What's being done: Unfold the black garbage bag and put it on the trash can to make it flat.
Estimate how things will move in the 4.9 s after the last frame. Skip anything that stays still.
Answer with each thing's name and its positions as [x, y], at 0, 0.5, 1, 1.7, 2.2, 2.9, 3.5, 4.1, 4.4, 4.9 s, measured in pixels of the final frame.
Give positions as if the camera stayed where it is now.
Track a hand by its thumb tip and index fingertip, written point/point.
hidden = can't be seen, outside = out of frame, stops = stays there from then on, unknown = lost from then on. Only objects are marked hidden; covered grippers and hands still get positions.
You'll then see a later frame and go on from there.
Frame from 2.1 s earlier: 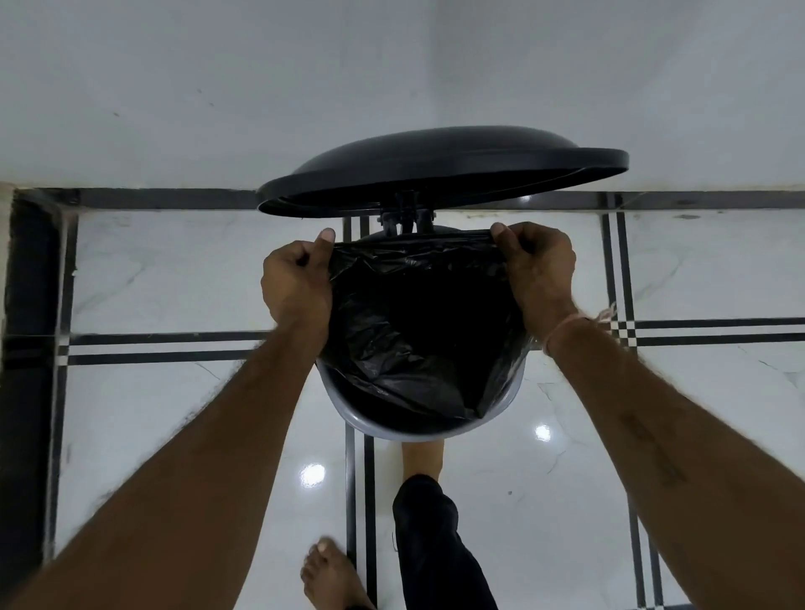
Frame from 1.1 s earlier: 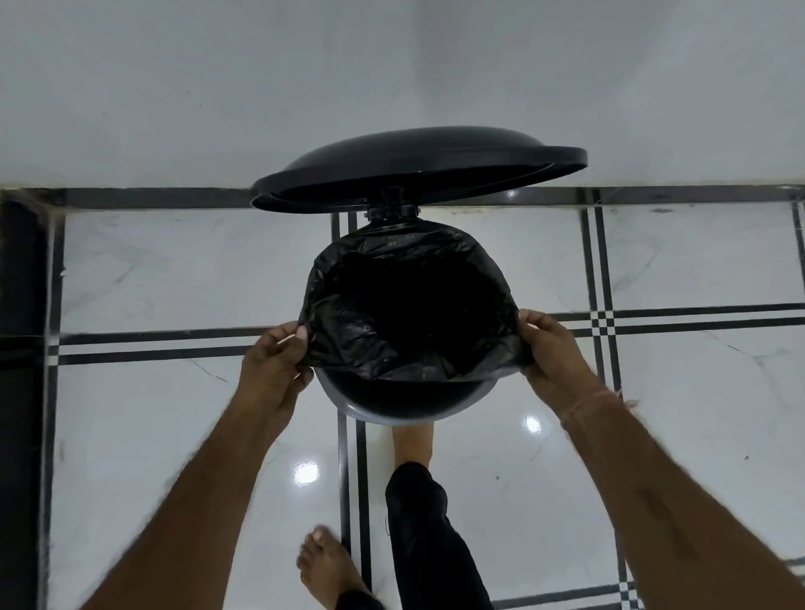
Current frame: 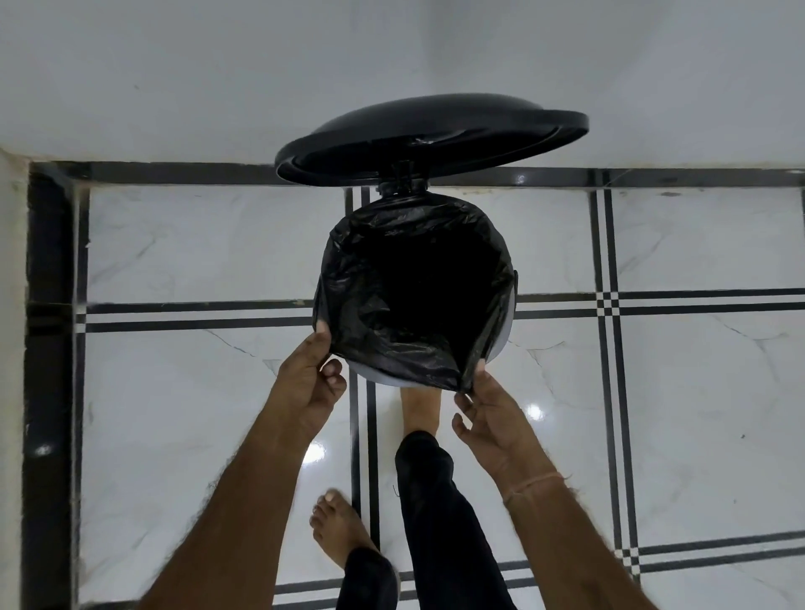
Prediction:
left hand: [327, 323]/[335, 328] [335, 340]/[344, 351] [346, 337]/[350, 344] [336, 329]/[335, 342] [327, 317]/[345, 322] [321, 314]/[338, 320] [318, 265]/[327, 278] [346, 213]/[349, 232] [360, 209]/[359, 222] [333, 232]/[343, 251]
right hand: [471, 364]/[460, 371] [458, 378]/[442, 376] [448, 376]/[454, 373] [503, 336]/[501, 353] [495, 333]/[486, 333] [514, 294]/[497, 304] [506, 242]/[498, 261] [464, 200]/[465, 218] [454, 196]/[457, 209] [485, 224]/[481, 245]

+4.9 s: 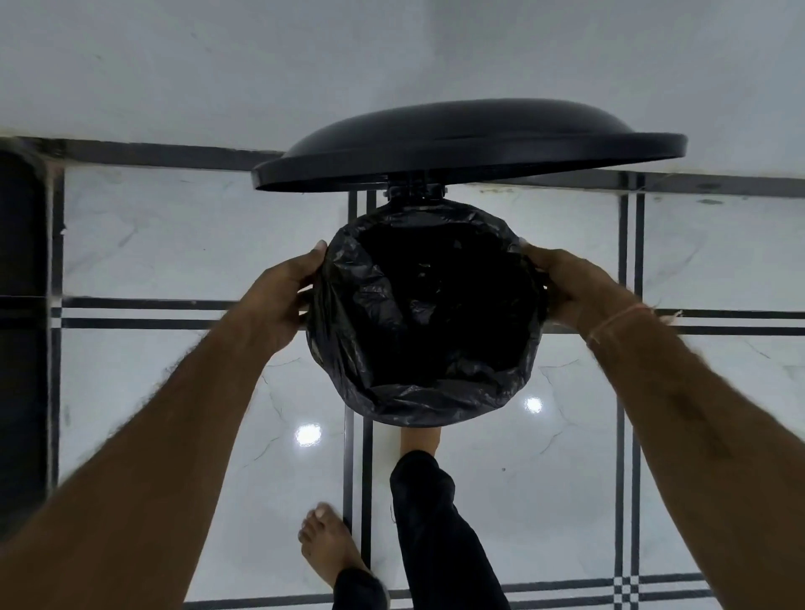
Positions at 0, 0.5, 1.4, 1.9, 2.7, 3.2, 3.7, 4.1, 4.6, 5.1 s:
left hand: [331, 244]/[341, 266] [318, 269]/[335, 286] [332, 379]/[358, 376] unknown
right hand: [509, 242]/[502, 264] [526, 263]/[513, 285] [523, 376]/[496, 382] unknown

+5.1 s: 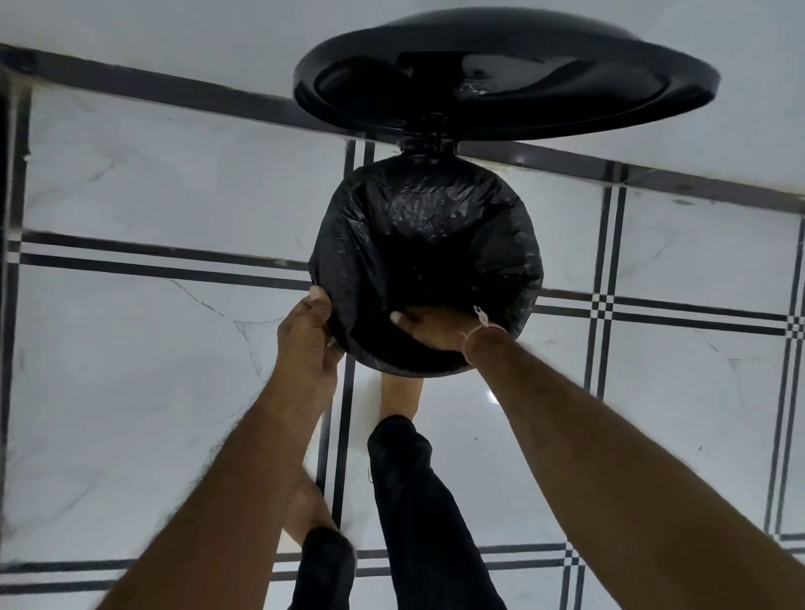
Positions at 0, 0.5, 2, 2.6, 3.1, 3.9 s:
left hand: [322, 284]/[345, 287] [325, 287]/[345, 288] [329, 179]/[337, 216] [311, 236]/[326, 262] [315, 272]/[337, 300] [376, 359]/[390, 352]
right hand: [390, 315]/[397, 309] [398, 217]/[406, 207] [521, 194]/[517, 225] [528, 245]/[510, 259] [531, 303]/[498, 302] [455, 367]/[435, 355]

